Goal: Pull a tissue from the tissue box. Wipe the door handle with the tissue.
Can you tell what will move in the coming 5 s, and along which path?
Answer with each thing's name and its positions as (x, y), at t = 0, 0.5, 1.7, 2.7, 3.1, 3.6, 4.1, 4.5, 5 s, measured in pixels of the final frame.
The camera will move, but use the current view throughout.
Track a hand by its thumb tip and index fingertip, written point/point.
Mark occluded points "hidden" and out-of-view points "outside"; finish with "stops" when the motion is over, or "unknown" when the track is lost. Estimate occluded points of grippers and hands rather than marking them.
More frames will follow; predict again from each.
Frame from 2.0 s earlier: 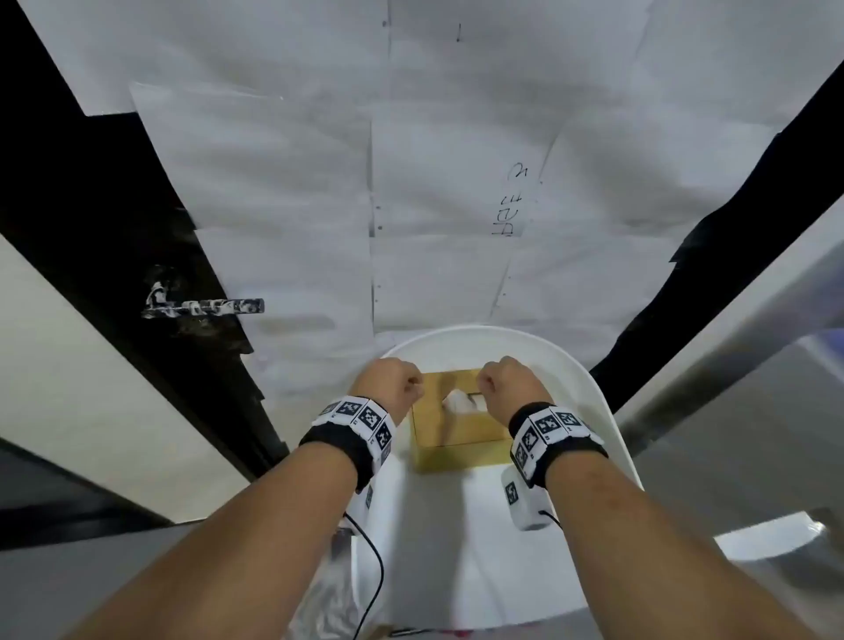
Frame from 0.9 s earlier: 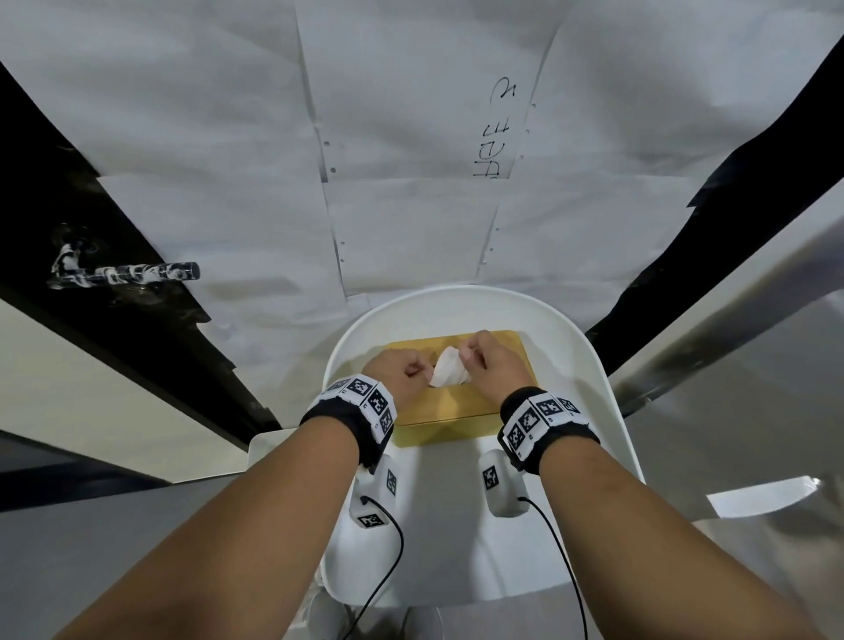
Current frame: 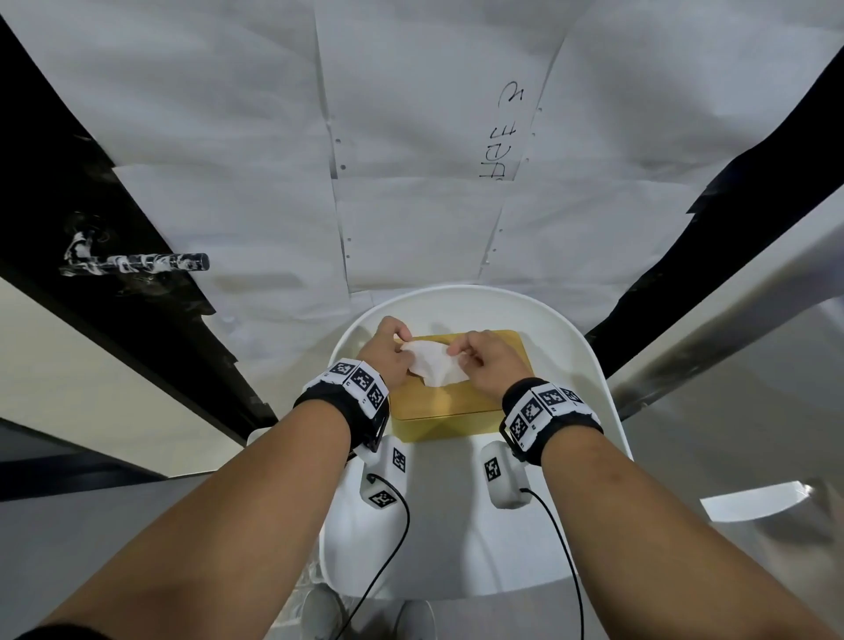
white tissue: (434, 363) (431, 354) (346, 332) (119, 295) (99, 266) (142, 262) (140, 234) (155, 262) (146, 272)
left hand: (407, 360)/(418, 343) (414, 353)/(405, 365) (295, 296)/(302, 323) (78, 270)/(90, 304) (43, 239)/(64, 293) (22, 223)/(37, 249) outside outside outside
right hand: (463, 356)/(451, 353) (451, 345)/(450, 356) (373, 314)/(379, 335) (139, 249)/(126, 284) (117, 207)/(110, 251) (145, 198)/(157, 238) (117, 212)/(145, 224) (160, 269)/(172, 256) (182, 275)/(167, 263)

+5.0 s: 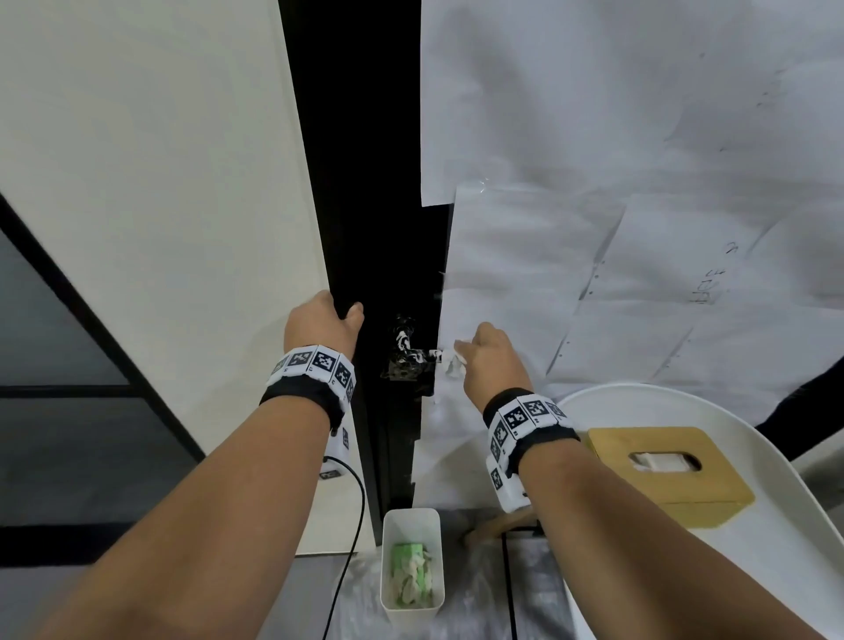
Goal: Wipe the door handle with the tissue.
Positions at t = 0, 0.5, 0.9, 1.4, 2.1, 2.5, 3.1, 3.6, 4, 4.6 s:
white tissue: (454, 362) (468, 362) (474, 362) (473, 362) (480, 359) (483, 362) (477, 356) (473, 361) stops
right hand: (485, 366)/(465, 355) (498, 366)/(481, 362) (503, 367)/(487, 359) (502, 363)/(489, 359) (497, 363)/(491, 357) (495, 367)/(495, 368) (500, 367)/(489, 364) (500, 364)/(489, 367) stops

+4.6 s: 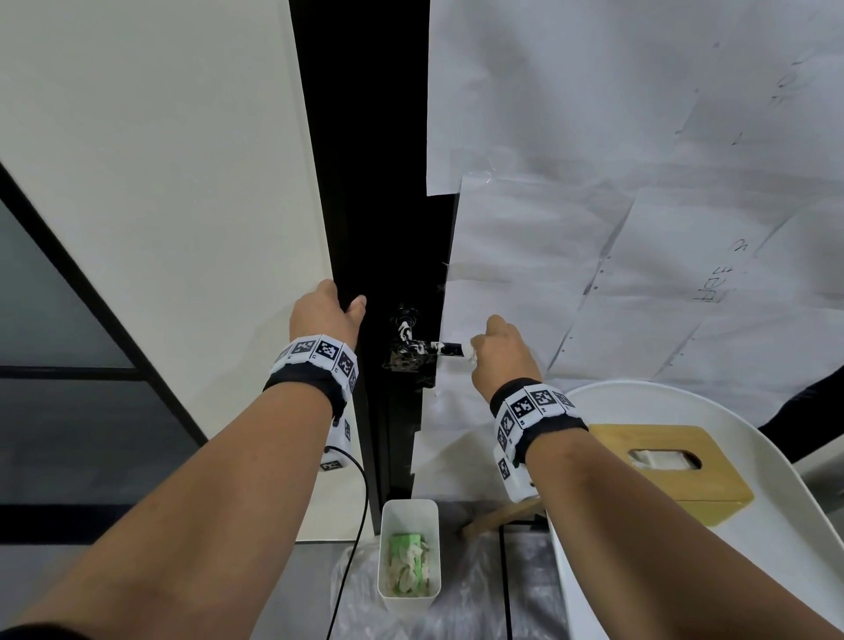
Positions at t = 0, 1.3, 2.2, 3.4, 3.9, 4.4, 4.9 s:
white tissue: (470, 352) (450, 351) (436, 347) (445, 342) (452, 339) (441, 340) (451, 344)
right hand: (497, 356)/(484, 360) (477, 356)/(467, 359) (458, 354)/(437, 335) (467, 349)/(447, 330) (472, 348)/(451, 327) (463, 351)/(440, 331) (476, 353)/(453, 343)

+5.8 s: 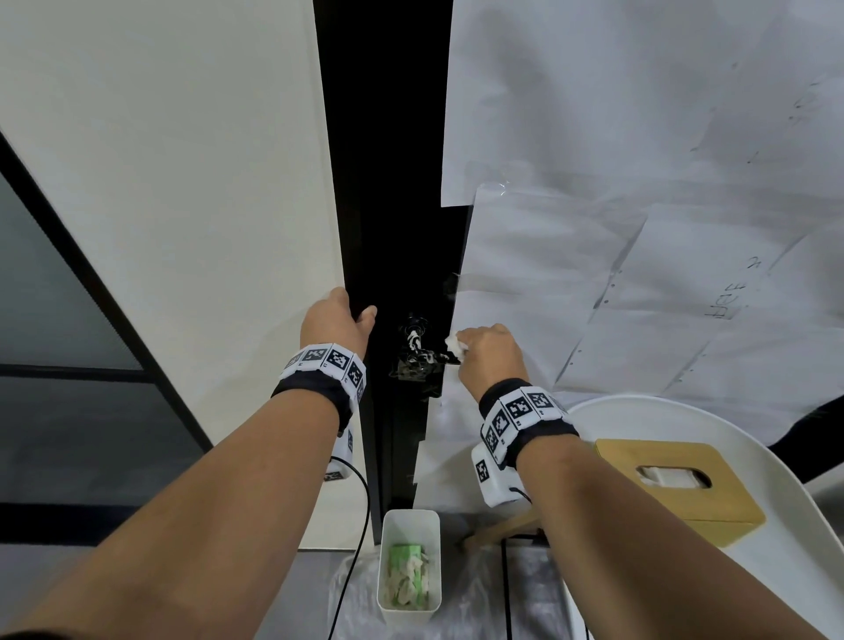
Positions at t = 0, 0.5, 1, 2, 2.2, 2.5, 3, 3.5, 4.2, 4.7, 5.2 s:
white tissue: (455, 347) (451, 346) (461, 352) (453, 349) (437, 356) (447, 349) (446, 350) (435, 348) (405, 346) (420, 336) (418, 336)
left hand: (368, 304)/(345, 315) (368, 305)/(345, 316) (369, 304)/(346, 314) (368, 304)/(344, 313) (368, 304)/(345, 313) (368, 304)/(344, 312) (368, 305)/(345, 314) (372, 302)/(347, 318) (395, 338)/(387, 341) (388, 346)/(384, 338) (394, 335)/(390, 336)
right hand: (483, 361)/(461, 354) (479, 363)/(457, 358) (484, 360)/(464, 357) (477, 362)/(456, 353) (459, 367)/(434, 361) (472, 363)/(446, 356) (471, 361)/(449, 350) (454, 351)/(435, 340) (414, 333)/(410, 324) (451, 316)/(444, 307) (434, 306)/(427, 289)

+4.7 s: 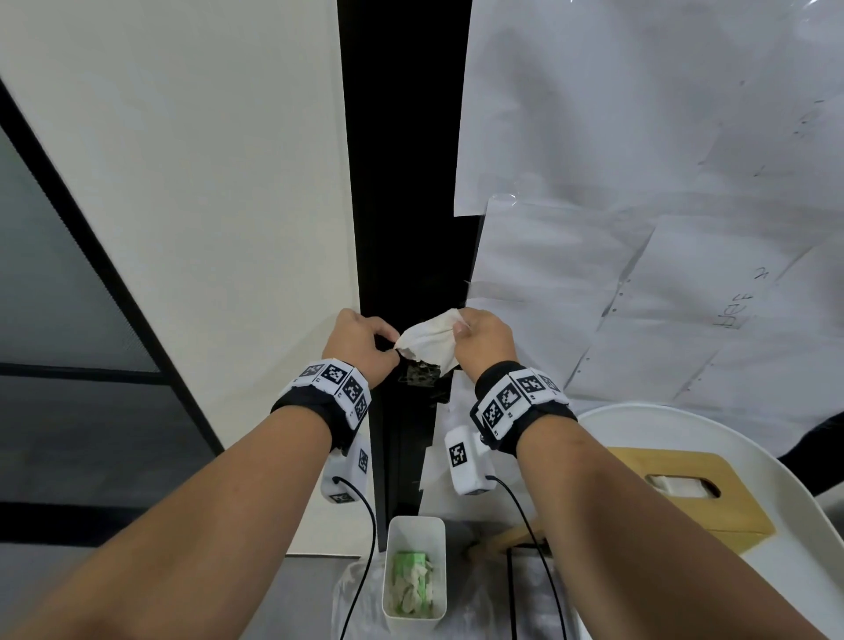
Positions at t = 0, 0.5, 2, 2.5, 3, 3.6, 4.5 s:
white tissue: (431, 342) (429, 342) (419, 357) (419, 361) (424, 355) (436, 351) (437, 346)
left hand: (399, 351)/(396, 343) (405, 340)/(402, 341) (395, 339)/(405, 331) (400, 338)/(403, 341) (398, 333)/(406, 335) (420, 330)/(426, 337) (426, 333)/(428, 338)
right hand: (462, 323)/(454, 314) (446, 312)/(439, 296) (435, 339)/(431, 347) (471, 352)/(457, 350) (475, 366)/(464, 358) stops

